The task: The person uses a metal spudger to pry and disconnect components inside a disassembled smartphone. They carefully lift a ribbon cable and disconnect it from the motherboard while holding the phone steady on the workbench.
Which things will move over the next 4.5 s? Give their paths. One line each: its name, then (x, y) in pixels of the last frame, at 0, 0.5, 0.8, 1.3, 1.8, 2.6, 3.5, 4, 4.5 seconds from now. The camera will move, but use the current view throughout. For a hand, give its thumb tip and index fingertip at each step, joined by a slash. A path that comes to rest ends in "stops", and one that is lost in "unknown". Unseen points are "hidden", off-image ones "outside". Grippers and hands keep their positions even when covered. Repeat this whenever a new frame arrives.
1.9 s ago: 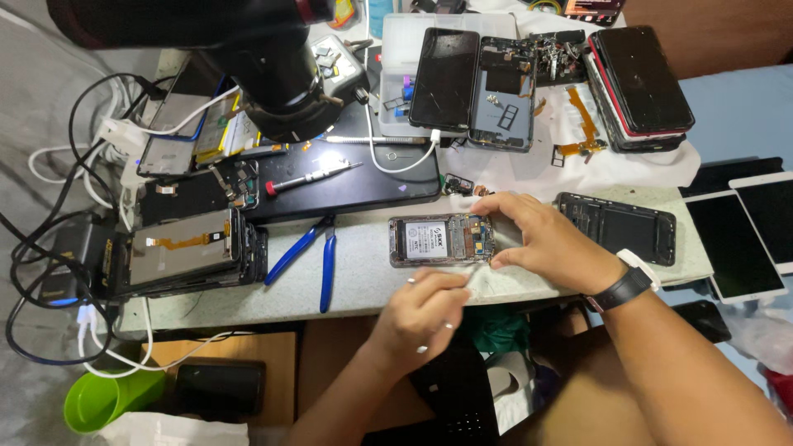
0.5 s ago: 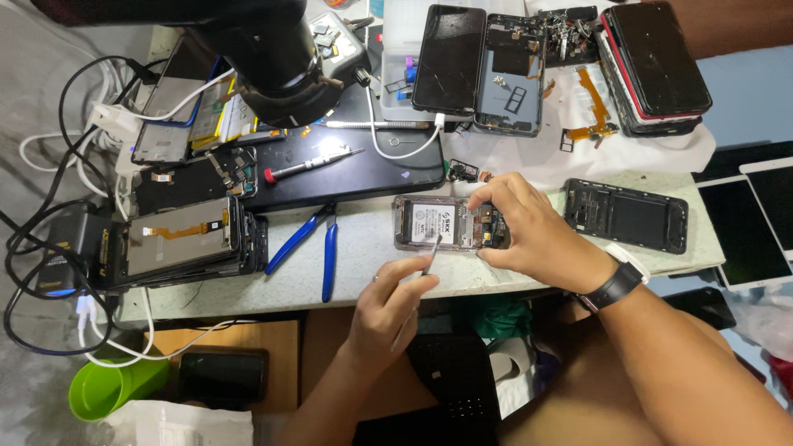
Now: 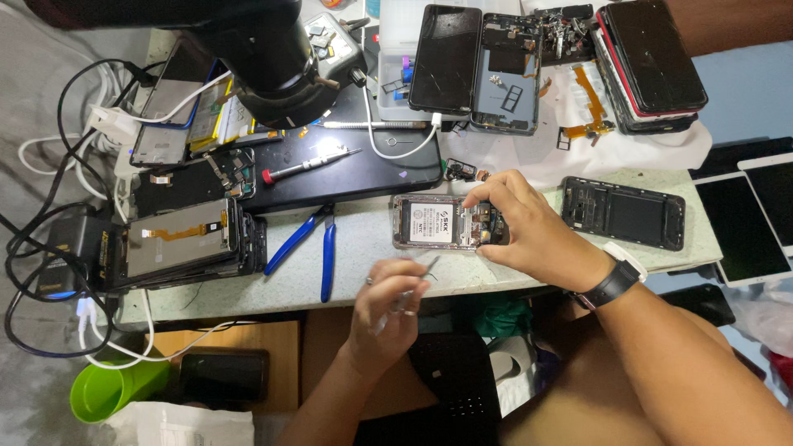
metal spudger: (410, 291) (361, 235) (365, 237) (372, 239) stops
red and silver precision screwdriver: (307, 165) (307, 165) (307, 165) (307, 165) (305, 172) (450, 238) (471, 240) hidden hidden
left hand: (420, 278)/(420, 274) (352, 267)/(352, 234) (372, 258)/(380, 238) (345, 209)/(351, 198) (299, 180)/(306, 170) (457, 245)/(454, 224) (470, 249)/(486, 227) (488, 250)/(495, 237) (488, 260)/(488, 252)

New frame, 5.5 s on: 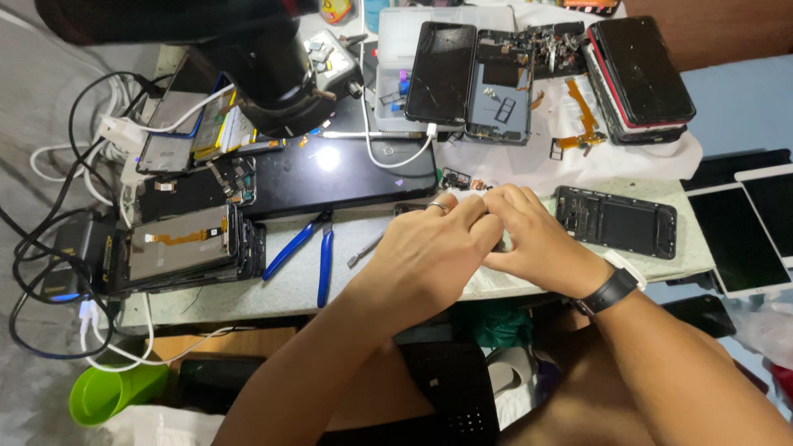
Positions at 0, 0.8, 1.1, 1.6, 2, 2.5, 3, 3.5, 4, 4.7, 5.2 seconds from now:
red and silver precision screwdriver: hidden hidden hidden hidden (454, 244) (429, 278) (432, 280) (436, 280) (436, 281) hidden hidden
left hand: (470, 253)/(474, 240) (473, 246)/(479, 235) (467, 243)/(477, 232) (468, 238)/(463, 224) (458, 244)/(447, 241) (446, 279)/(430, 287) (445, 283)/(434, 291) (444, 287)/(442, 287) (442, 287)/(444, 285) (464, 296)/(456, 298) (471, 276)/(469, 278)

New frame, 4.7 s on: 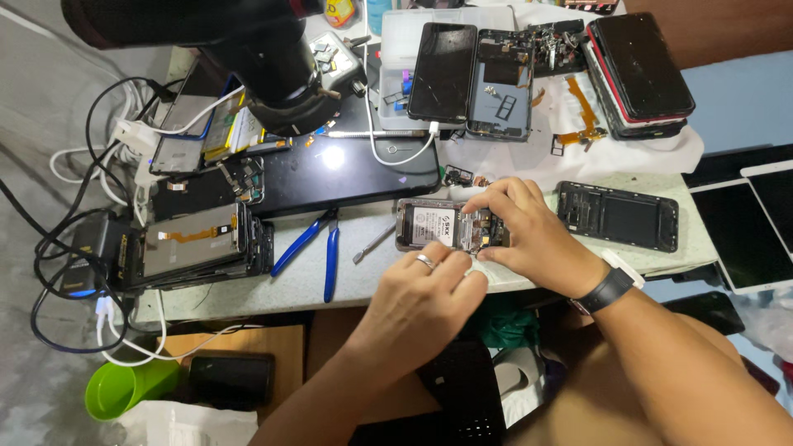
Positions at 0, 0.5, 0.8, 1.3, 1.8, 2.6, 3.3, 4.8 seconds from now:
opened smartphone with white battery: (450, 228) (451, 227) (451, 227) (448, 229) (451, 225) (451, 226) (448, 226) (477, 221)
metal spudger: (377, 242) (377, 242) (377, 242) (377, 242) (377, 242) (377, 242) (377, 242) (385, 222)
red and silver precision screwdriver: hidden hidden hidden (434, 235) (442, 234) (337, 222) (320, 180) (331, 171)
left hand: (466, 291)/(457, 293) (472, 271)/(470, 272) (464, 266)/(460, 266) (438, 244)/(433, 242) (445, 247)/(451, 238) (351, 224)/(339, 228) (322, 180)/(327, 178) (382, 234)/(376, 239)
right hand: (482, 260)/(470, 209) (484, 254)/(472, 209) (483, 263)/(470, 203) (479, 260)/(475, 171) (480, 259)/(484, 168) (482, 259)/(473, 204) (480, 254)/(474, 199) (510, 250)/(496, 195)

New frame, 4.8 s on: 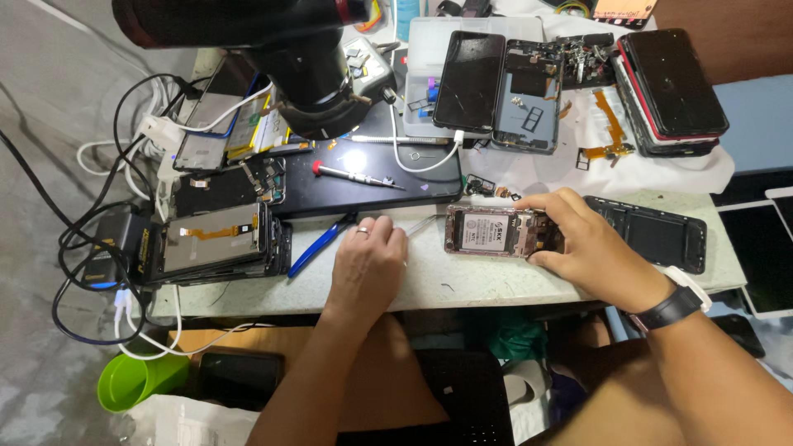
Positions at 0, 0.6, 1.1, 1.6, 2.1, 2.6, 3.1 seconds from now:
opened smartphone with white battery: (499, 232) (471, 224) stops
metal spudger: (409, 229) (389, 237) (416, 220) (422, 214) (418, 212) (415, 221) (410, 229)
left hand: (402, 240)/(396, 244) (412, 245)/(401, 219) (455, 221)/(438, 205) (456, 216)/(440, 202) (449, 216)/(432, 204) (449, 220)/(435, 212) (446, 222)/(434, 216)
right hand: (533, 262)/(521, 206) (505, 247)/(501, 190) (501, 247)/(508, 198) (500, 244)/(510, 208) (501, 244)/(509, 199) (500, 244)/(519, 205) (502, 253)/(507, 201)

